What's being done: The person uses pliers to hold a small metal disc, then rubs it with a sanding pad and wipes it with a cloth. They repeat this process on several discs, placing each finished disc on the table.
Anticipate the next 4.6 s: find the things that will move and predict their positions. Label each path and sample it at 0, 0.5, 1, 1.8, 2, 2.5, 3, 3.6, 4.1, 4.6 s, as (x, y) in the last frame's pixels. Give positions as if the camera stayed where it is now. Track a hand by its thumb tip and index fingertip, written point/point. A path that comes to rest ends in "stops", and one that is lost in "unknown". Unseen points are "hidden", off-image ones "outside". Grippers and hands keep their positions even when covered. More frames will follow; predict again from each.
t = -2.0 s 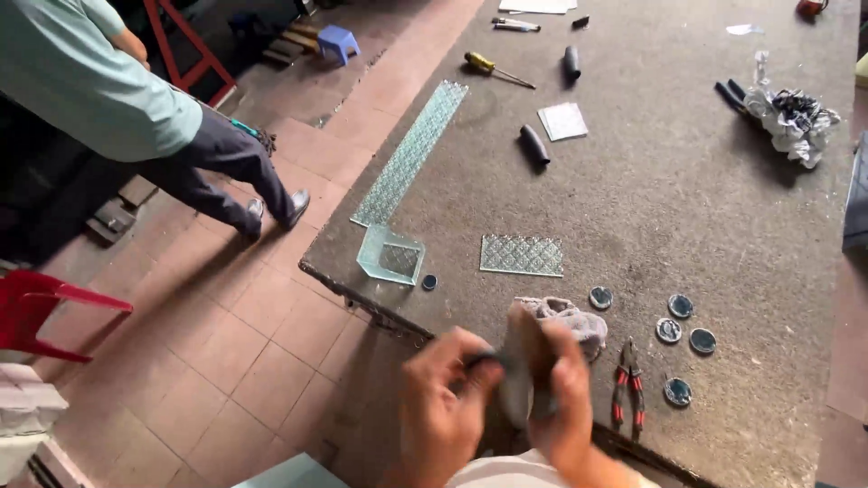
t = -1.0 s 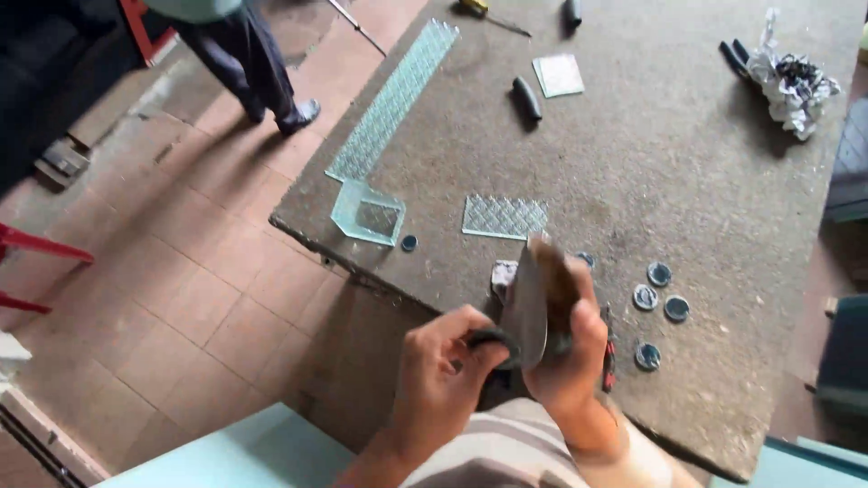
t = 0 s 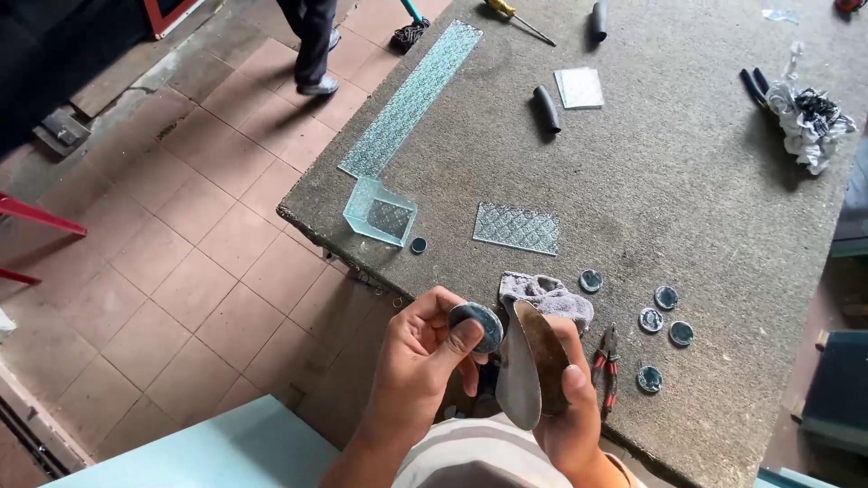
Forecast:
dark round glass disc: (476, 327) (480, 336) (479, 337) (473, 331) (472, 332) (480, 350) (458, 335) (458, 348) (485, 373) (487, 385)
half-round sanding pad: (529, 363) (521, 373) (520, 376) (515, 376) (514, 377) (513, 334) (534, 348) (508, 384) (522, 358) (510, 346)
left hand: (482, 324)/(473, 334) (489, 334)/(474, 344) (488, 334)/(475, 347) (485, 330)/(479, 332) (485, 329)/(477, 332) (500, 358)/(500, 359) (474, 346)/(463, 339) (472, 348)/(462, 353) (506, 378)/(503, 387) (515, 387)/(518, 388)
right hand: (573, 371)/(527, 335) (566, 381)/(523, 334) (567, 384)/(520, 337) (556, 384)/(512, 344) (553, 387)/(511, 341) (551, 353)/(515, 306) (561, 357)/(531, 321) (547, 400)/(502, 349) (555, 376)/(517, 338) (529, 351)/(510, 310)

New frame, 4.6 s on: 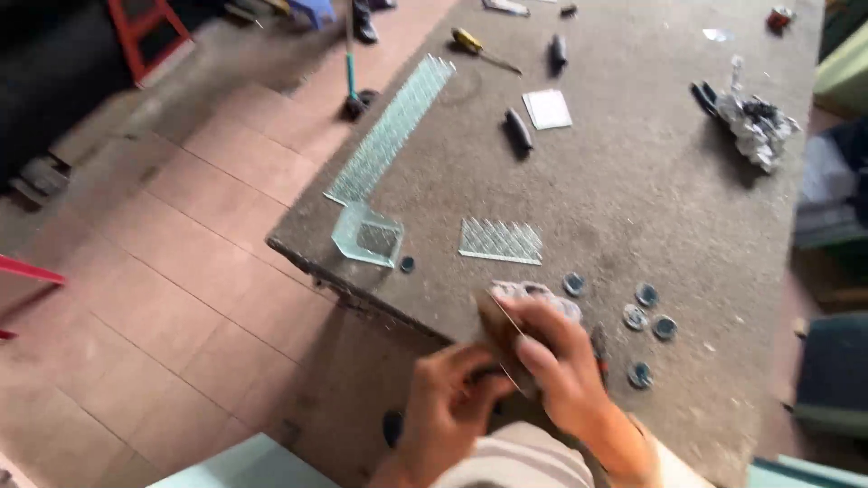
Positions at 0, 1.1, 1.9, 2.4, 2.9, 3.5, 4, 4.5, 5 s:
dark round glass disc: (484, 375) (475, 337) (497, 354) (500, 351) (482, 333) (494, 356) (491, 358) (492, 362) (491, 350)
half-round sanding pad: (503, 339) (518, 364) (555, 317) (539, 347) (546, 370) (542, 385) (553, 383) (563, 374) (565, 353)
left hand: (510, 375)/(514, 375) (491, 337)/(484, 349) (517, 350)/(503, 370) (516, 357)/(507, 368) (503, 341)/(488, 340) (513, 361)/(507, 365) (515, 371)/(496, 372) (510, 360)/(507, 358) (512, 351)/(506, 351)
right hand: (521, 341)/(500, 307) (551, 364)/(509, 346) (586, 327)/(549, 300) (569, 346)/(533, 333) (570, 368)/(529, 344) (569, 398)/(532, 360) (590, 398)/(535, 352) (598, 393)/(549, 344) (566, 399)/(535, 331)

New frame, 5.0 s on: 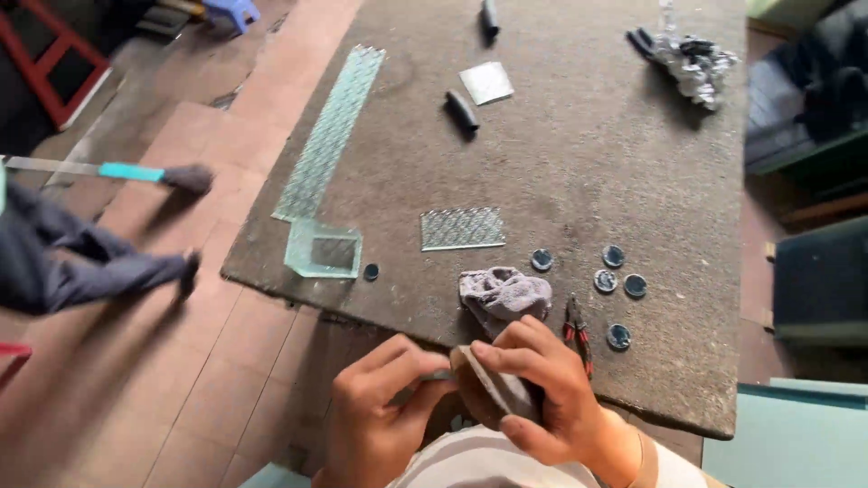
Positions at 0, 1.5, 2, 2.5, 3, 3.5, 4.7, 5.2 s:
dark round glass disc: (437, 374) (638, 248) stops
half-round sanding pad: (488, 388) (658, 362) stops
grey cloth: (505, 294) (510, 303) (549, 295) (555, 260) (627, 301) (743, 345) (453, 320) (395, 336)
dark round glass disc: (618, 336) (618, 336) (618, 336) (618, 338) (618, 340) (618, 342) (403, 329) hidden
left hand: (456, 373)/(449, 376) (487, 308)/(490, 305) (553, 314)/(540, 331) (543, 335)/(546, 332) (517, 319)/(518, 315) (608, 352)/(626, 325) (434, 347)/(417, 325) (430, 401)/(401, 350)
right hand: (507, 424)/(474, 351) (652, 240)/(661, 228) (551, 294)/(538, 289) (543, 282)/(537, 273) (626, 315)/(609, 293) (750, 354)/(739, 349) (487, 318)/(446, 298) (422, 318)/(412, 300)

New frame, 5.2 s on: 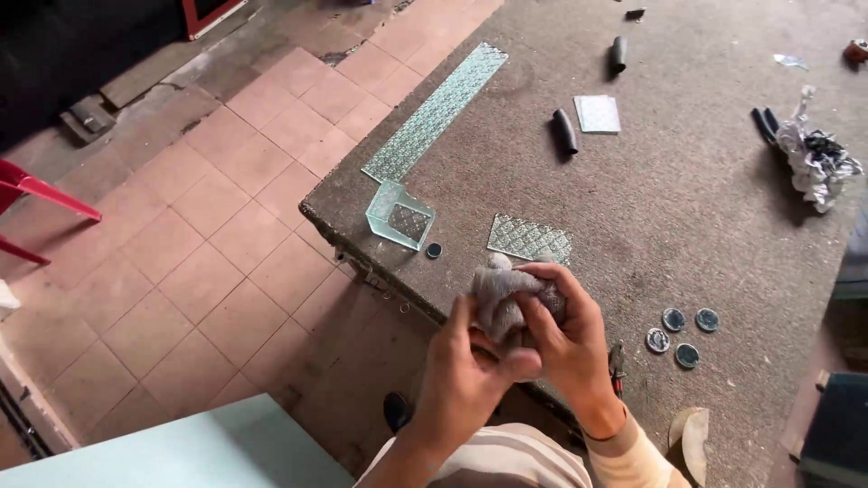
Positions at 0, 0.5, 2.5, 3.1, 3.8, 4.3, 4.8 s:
grey cloth: (513, 298) (550, 304) (609, 239) (618, 257) (716, 297) (681, 282) (726, 272)
dark round glass disc: hidden hidden hidden hidden (625, 245) (650, 264) (701, 254)
left hand: (538, 364)/(500, 316) (545, 271)/(524, 302) (568, 260)/(572, 245) (615, 261)/(605, 245) (613, 252)/(611, 247) (661, 236)/(665, 230) (716, 252)/(718, 252)
right hand: (525, 296)/(520, 277) (548, 313)/(558, 273) (586, 250)/(605, 226) (606, 276)/(608, 260) (709, 333)/(712, 331) (680, 278)/(672, 284) (715, 282)/(707, 286)

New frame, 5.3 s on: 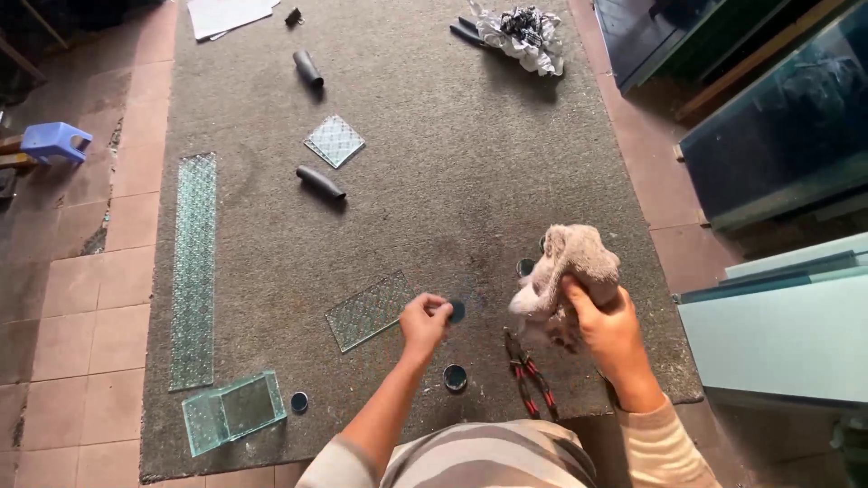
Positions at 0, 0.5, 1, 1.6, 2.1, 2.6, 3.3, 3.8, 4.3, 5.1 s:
grey cloth: (567, 278) (552, 351) (555, 389) (501, 406) (478, 398) (446, 413) (424, 405) (440, 415) (418, 451) (408, 434)
dark round glass disc: (454, 377) (454, 377) (457, 376) (471, 381) (449, 379) (425, 377) hidden hidden (419, 376) (410, 360)
left hand: (448, 307)/(447, 305) (549, 394)/(545, 355) (469, 394)/(461, 368) (476, 402)/(467, 375) (431, 393)/(428, 355) (404, 356)/(413, 375) (411, 383)/(394, 383) (410, 403)/(417, 390) (398, 388)/(401, 409) (395, 411)/(376, 370)
right hand: (564, 284)/(567, 300) (564, 334)/(548, 359) (582, 392)/(587, 370) (506, 395)/(493, 400) (460, 374)/(454, 367) (432, 413)/(420, 364) (433, 381)/(417, 371) (438, 359)/(427, 353) (406, 427)/(400, 357) (447, 430)/(417, 343)

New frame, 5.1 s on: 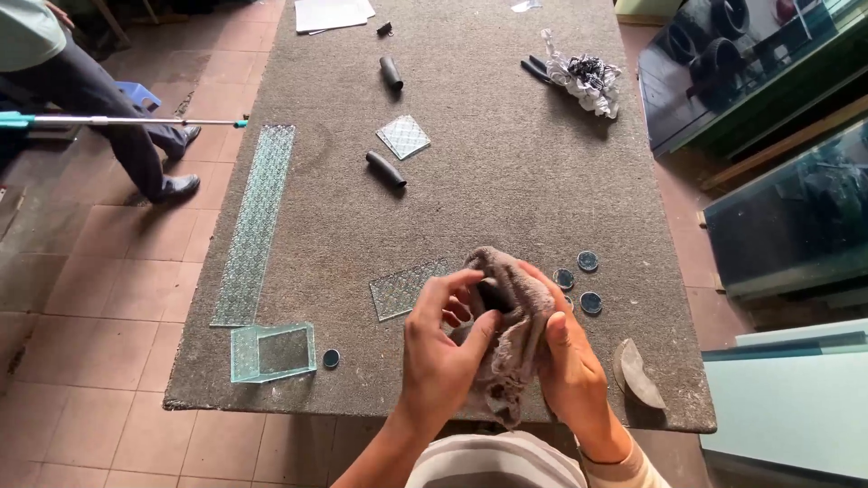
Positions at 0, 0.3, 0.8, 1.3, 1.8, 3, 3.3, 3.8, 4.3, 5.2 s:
grey cloth: (509, 328) (533, 334) (533, 337) (531, 362) (546, 341) (565, 331) (533, 322) (682, 376) (727, 418) (630, 348)
dark round glass disc: (491, 296) (469, 298) (462, 303) (488, 332) (504, 298) (476, 290) (505, 297) (471, 344) (476, 336) (476, 336)
dark disc with white smears: (564, 305) (564, 305) (564, 305) (564, 305) (564, 305) (564, 305) (564, 305) (564, 305) (567, 301) (595, 326)
left hand: (493, 315)/(483, 278) (480, 300)/(475, 297) (473, 303)/(466, 304) (484, 319)/(484, 315) (501, 318)/(494, 304) (503, 327)/(466, 309) (511, 327)/(490, 310) (462, 353)/(458, 346) (564, 328)/(561, 295) (590, 350)/(588, 321)
right hand: (557, 313)/(519, 265) (581, 292)/(565, 259) (566, 270)/(534, 265) (500, 339)/(491, 313) (535, 291)/(520, 290) (638, 276)/(568, 251) (539, 304)/(524, 250) (740, 348)/(698, 344) (797, 388)/(734, 366) (670, 346)/(633, 339)

